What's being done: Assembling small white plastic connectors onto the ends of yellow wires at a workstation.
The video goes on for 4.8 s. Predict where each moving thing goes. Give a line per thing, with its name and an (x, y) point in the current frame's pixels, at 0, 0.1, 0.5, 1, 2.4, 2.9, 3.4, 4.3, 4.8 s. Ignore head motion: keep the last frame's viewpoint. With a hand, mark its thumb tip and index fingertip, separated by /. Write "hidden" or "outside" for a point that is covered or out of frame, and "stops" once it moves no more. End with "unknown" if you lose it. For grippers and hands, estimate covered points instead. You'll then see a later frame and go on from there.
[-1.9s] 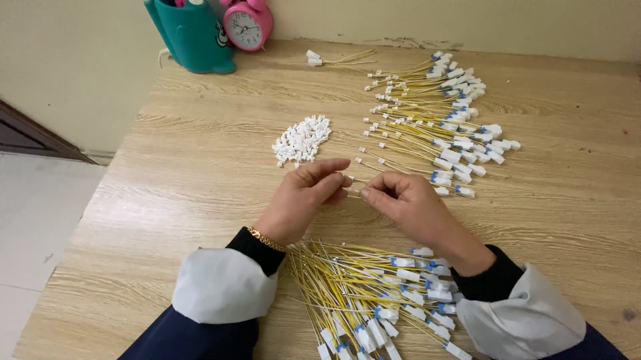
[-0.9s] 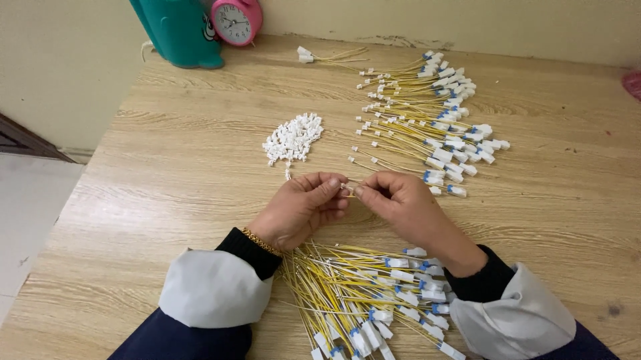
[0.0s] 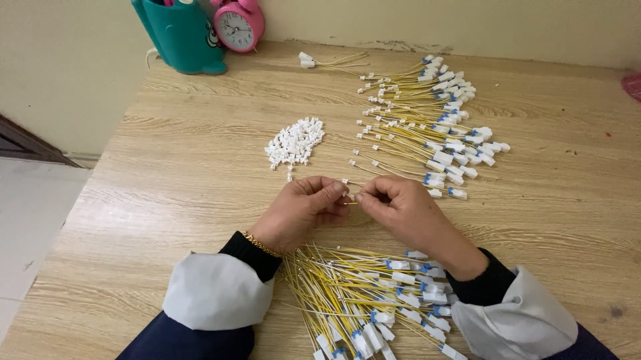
yellow wire pair with white and blue plug: (355, 200) (354, 200) (354, 201) (354, 201) (351, 185) (352, 185) (353, 186) (353, 184) (376, 193)
small white plastic connector: (346, 192) (346, 193) (345, 194) (351, 196) (342, 184) (345, 184) (345, 185) (348, 183) (346, 177)
left hand: (342, 184)/(345, 191) (342, 184)/(345, 192) (343, 185)/(346, 192) (347, 189)/(348, 195) (336, 179)/(336, 172) (337, 177)/(337, 173) (338, 178)/(339, 172) stops
right hand: (359, 198)/(361, 208) (358, 199)/(361, 208) (360, 202)/(363, 211) (357, 200)/(358, 210) (360, 187)/(361, 186) (361, 185)/(361, 186) (359, 185)/(363, 188) (356, 186)/(358, 187) (398, 235)/(401, 233)

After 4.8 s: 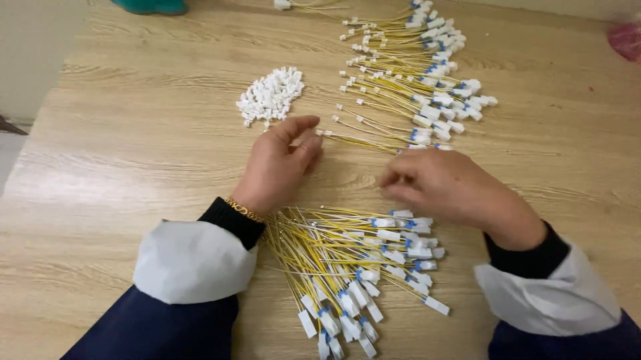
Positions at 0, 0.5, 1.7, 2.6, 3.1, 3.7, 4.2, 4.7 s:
yellow wire pair with white and blue plug: (346, 222) (346, 222) (359, 167) (337, 163) (332, 146) stops
left hand: (320, 141)/(321, 124) (339, 167)/(350, 155) (356, 171)/(358, 175) (333, 165)/(333, 164) (317, 152)/(318, 150) (329, 154)/(328, 153) (325, 151)/(326, 150) (326, 157)/(327, 157)
right hand: (383, 193)/(385, 191) (393, 220)/(391, 207) (389, 165)/(386, 156) (340, 167)/(337, 164) (346, 152)/(342, 157) (339, 152)/(337, 153) stops

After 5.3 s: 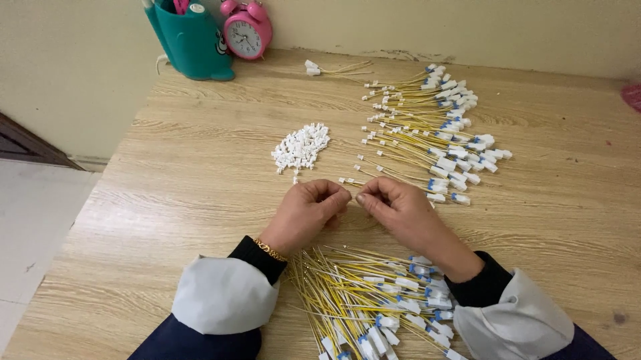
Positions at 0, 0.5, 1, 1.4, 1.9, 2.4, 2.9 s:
small white plastic connector: (295, 180) (295, 180) (310, 184) (322, 187) (338, 191) (342, 196) (346, 198)
left hand: (348, 197)/(350, 200) (281, 168)/(280, 160) (297, 185)/(288, 178) (309, 186)/(311, 180) (339, 195)/(340, 178) (340, 199)/(342, 180) (342, 197)/(345, 191)

